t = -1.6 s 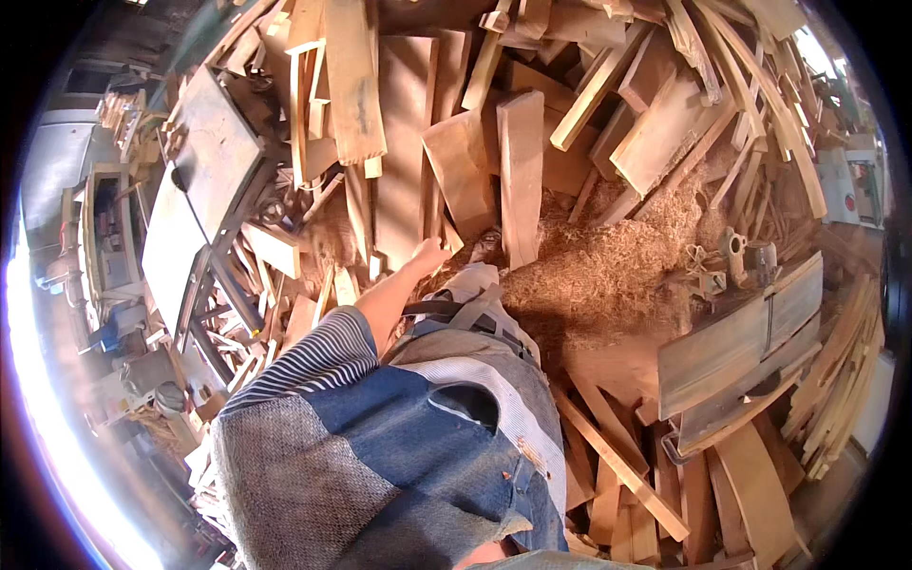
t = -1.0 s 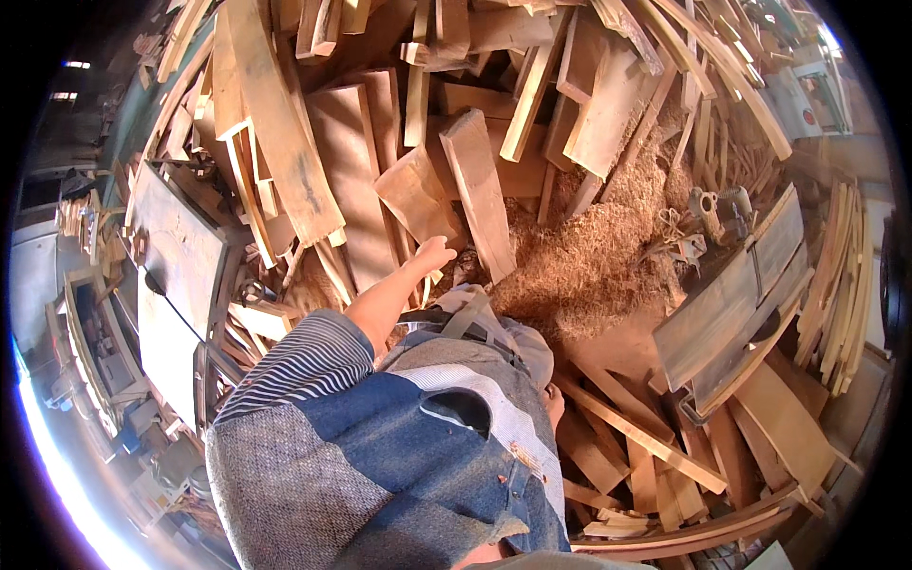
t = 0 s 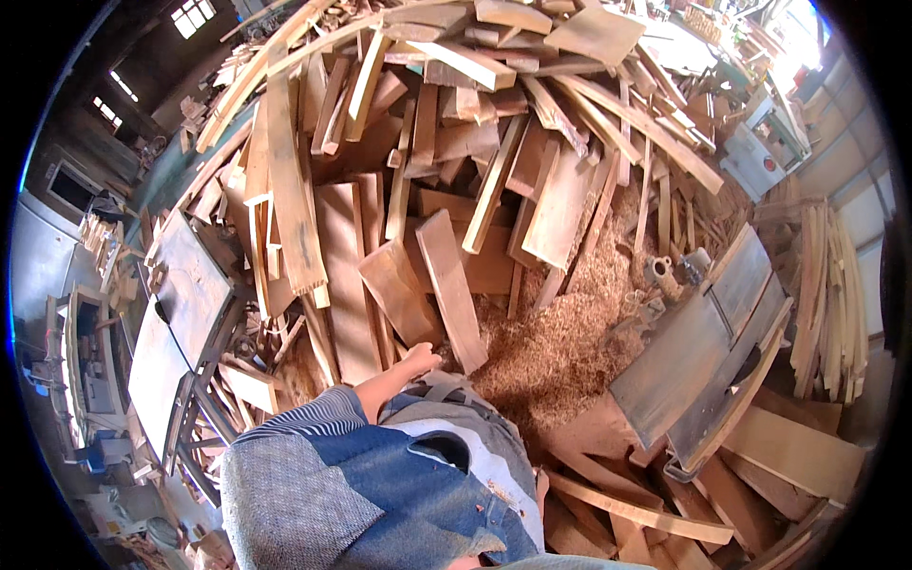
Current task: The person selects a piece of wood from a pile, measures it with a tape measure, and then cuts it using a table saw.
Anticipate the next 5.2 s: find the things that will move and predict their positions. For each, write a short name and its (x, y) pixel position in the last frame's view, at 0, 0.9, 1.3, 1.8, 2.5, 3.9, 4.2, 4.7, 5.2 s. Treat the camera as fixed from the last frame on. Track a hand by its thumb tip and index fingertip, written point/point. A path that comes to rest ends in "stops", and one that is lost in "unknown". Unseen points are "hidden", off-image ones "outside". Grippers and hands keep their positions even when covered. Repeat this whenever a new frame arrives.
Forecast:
wide rectangular wooden board: (594, 34) (594, 34) (594, 34) (594, 34) (617, 70) (662, 450) (676, 422) (713, 404) (736, 364)
left hand: (438, 360)/(431, 355) (429, 232)/(423, 237) (471, 79)/(470, 87) (482, 76)/(460, 73) (480, 74)/(458, 74) (624, 413)/(620, 408) (638, 395)/(635, 384) (688, 433)/(684, 408) (713, 395)/(705, 371)
right hand: (535, 465)/(529, 476) (532, 428)/(526, 432) (596, 304)/(594, 302) (610, 99)/(607, 108) (642, 124)/(638, 128) (615, 516)/(610, 510) (613, 488)/(633, 480) (615, 458)/(622, 458) (655, 429)/(659, 428)

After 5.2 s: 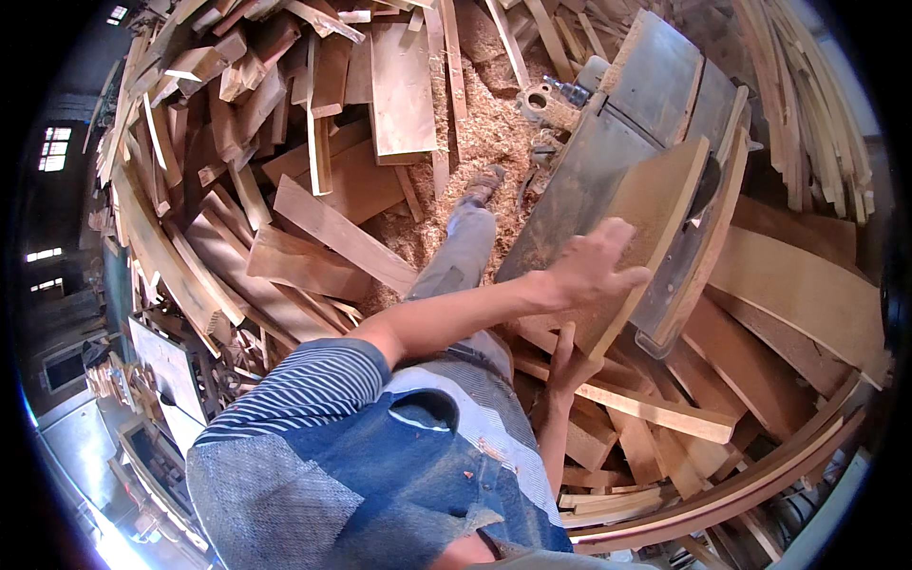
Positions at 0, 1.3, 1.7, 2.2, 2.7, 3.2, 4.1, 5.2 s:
wide rectangular wooden board: (644, 235) (684, 125) (691, 105) (698, 73) (679, 108) (644, 153) (670, 79) (570, 299)
left hand: (637, 274)/(620, 236) (485, 221)/(476, 208) (481, 220)/(475, 206) (486, 203)/(479, 191) (489, 207)/(490, 195) (480, 228)/(477, 214) (492, 187)/(486, 182) (540, 222)/(575, 237)
right hand: (572, 328)/(582, 323) (662, 177)/(668, 175) (674, 152)/(678, 152) (689, 106)/(694, 106) (658, 159)/(667, 157) (610, 227)/(620, 223) (659, 121)/(665, 122) (570, 407)/(575, 382)

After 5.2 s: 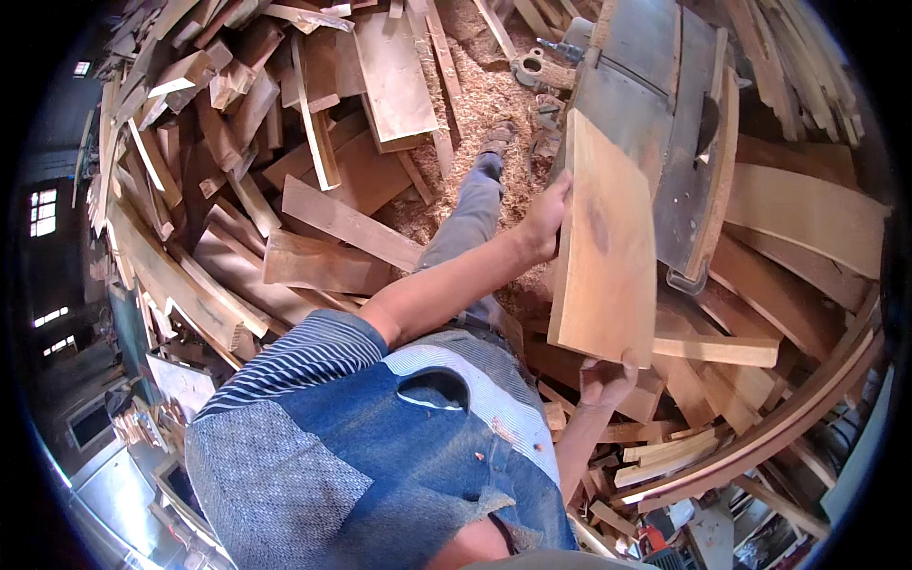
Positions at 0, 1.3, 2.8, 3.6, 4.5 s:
wide rectangular wooden board: (607, 242) (637, 186) (651, 56) (660, 12) (570, 224)
left hand: (568, 169)/(602, 180) (535, 215)/(529, 204) (481, 199)/(475, 188) (490, 165)/(483, 154) (525, 234)/(532, 242)
right hand: (627, 349)/(625, 325) (612, 266)/(633, 252) (644, 100)/(649, 98) (658, 40)/(666, 45) (559, 329)/(572, 305)

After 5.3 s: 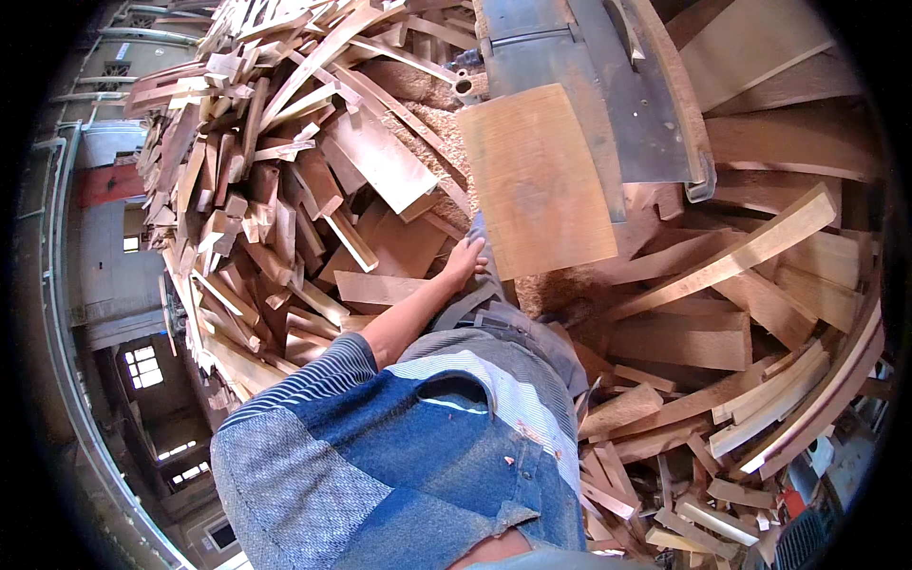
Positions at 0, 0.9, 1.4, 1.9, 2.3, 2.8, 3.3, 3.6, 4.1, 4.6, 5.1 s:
yellow tape measure: hidden hidden hidden hidden hidden (620, 330) (538, 266) (541, 276) (563, 361) (569, 389) (594, 304)
left hand: (482, 237)/(482, 239) (478, 257)/(474, 249) (478, 258)/(470, 258) (480, 258)/(474, 257) (484, 258)/(476, 256) (557, 276)/(563, 284) (535, 238)/(552, 245) (532, 260)/(539, 266) (471, 208)/(471, 210) (502, 192)/(502, 191) (492, 237)/(487, 234)
right hand: (572, 393)/(570, 394) (581, 383)/(578, 383) (582, 385)/(579, 386) (586, 382)/(583, 384) (587, 383)/(583, 383) (637, 362)/(634, 350) (525, 284)/(548, 245) (526, 286)/(542, 254) (552, 373)/(564, 342) (559, 389)/(575, 374) (583, 300)/(599, 287)

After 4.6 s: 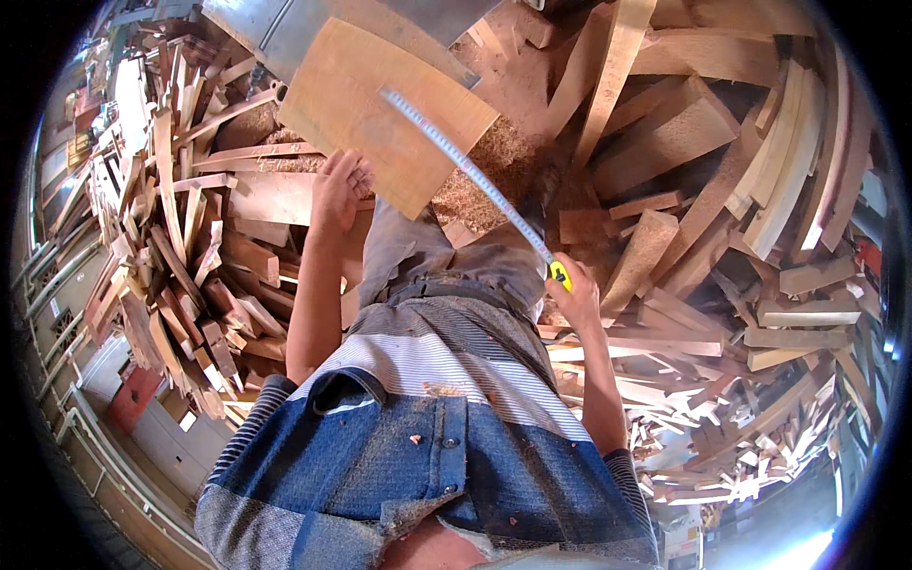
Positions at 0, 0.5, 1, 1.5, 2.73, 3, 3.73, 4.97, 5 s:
wide rectangular wooden board: (385, 114) (385, 114) (385, 114) (385, 114) (384, 108) (385, 106) (363, 108) (412, 98) (411, 99)
yellow tape measure: (561, 275) (516, 179) (521, 187) (515, 172) (524, 167) (592, 239) hidden hidden hidden
left hand: (350, 154)/(351, 153) (385, 193)/(382, 192) (409, 191)/(410, 183) (410, 192)/(410, 186) (407, 183)/(414, 180) (401, 170)/(416, 166) (381, 164)/(392, 152) (393, 199)/(414, 147) (394, 200)/(415, 148)
right hand: (550, 282)/(557, 256) (502, 184)/(509, 158) (506, 192)/(514, 169) (500, 176)/(509, 155) (515, 182)/(522, 142) (581, 243)/(579, 223) (595, 254)/(597, 253) (568, 139)/(543, 125) (565, 140)/(543, 126)

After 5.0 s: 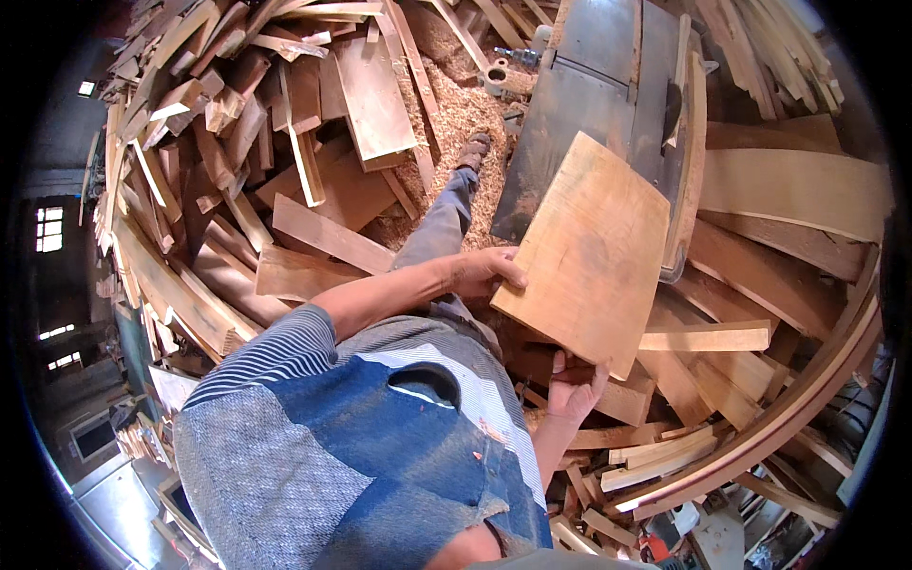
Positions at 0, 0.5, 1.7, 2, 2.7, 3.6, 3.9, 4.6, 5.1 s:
wide rectangular wooden board: (589, 254) (600, 244) (612, 102) (618, 73) (629, 36) (620, 74) (594, 141) (612, 72) (615, 46)
left hand: (527, 285)/(549, 266) (531, 270)/(542, 268) (466, 225)/(452, 190) (467, 211)/(450, 179) (466, 196)/(449, 167) (478, 202)/(464, 170) (482, 202)/(471, 170) (477, 197)/(462, 169) (478, 194)/(464, 165)
right hand: (606, 361)/(599, 339) (588, 324)/(611, 313) (599, 154)/(604, 154) (607, 116)/(614, 116) (625, 62)/(633, 63) (611, 126)/(616, 127) (574, 226)/(581, 223) (605, 120)/(611, 120) (613, 81)/(623, 80)

